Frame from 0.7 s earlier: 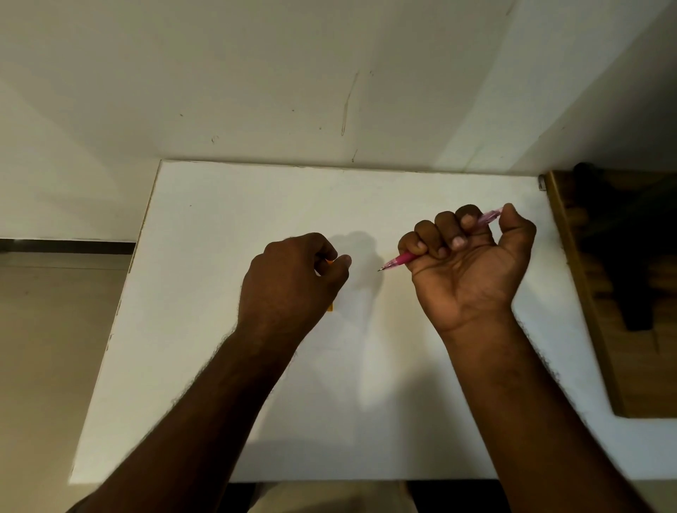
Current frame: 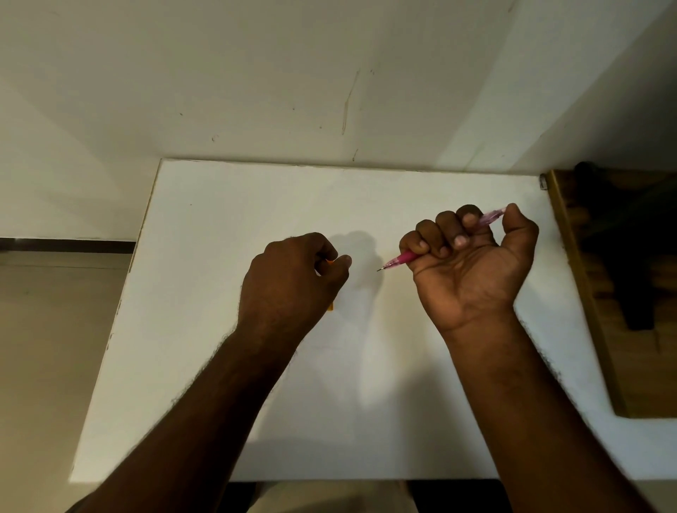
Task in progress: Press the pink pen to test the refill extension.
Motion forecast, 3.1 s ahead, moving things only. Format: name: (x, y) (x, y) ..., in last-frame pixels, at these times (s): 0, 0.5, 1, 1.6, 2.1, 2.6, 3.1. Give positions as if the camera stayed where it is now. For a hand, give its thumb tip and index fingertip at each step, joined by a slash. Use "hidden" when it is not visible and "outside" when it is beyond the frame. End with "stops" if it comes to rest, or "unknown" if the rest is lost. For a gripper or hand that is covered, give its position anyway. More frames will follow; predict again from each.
pink pen: (442, 239) (442, 240) (441, 240) (444, 236) (444, 240) (387, 249) (374, 275)
left hand: (342, 252)/(330, 263) (361, 255)/(335, 257) (375, 268)/(344, 257) (368, 261)/(343, 258) (333, 264)/(330, 257) (332, 280)/(334, 264) (339, 281)/(335, 263)
right hand: (496, 205)/(465, 228) (496, 205)/(468, 226) (491, 207)/(468, 228) (497, 205)/(462, 220) (496, 205)/(469, 226) (387, 237)/(393, 223) (366, 252)/(377, 256)

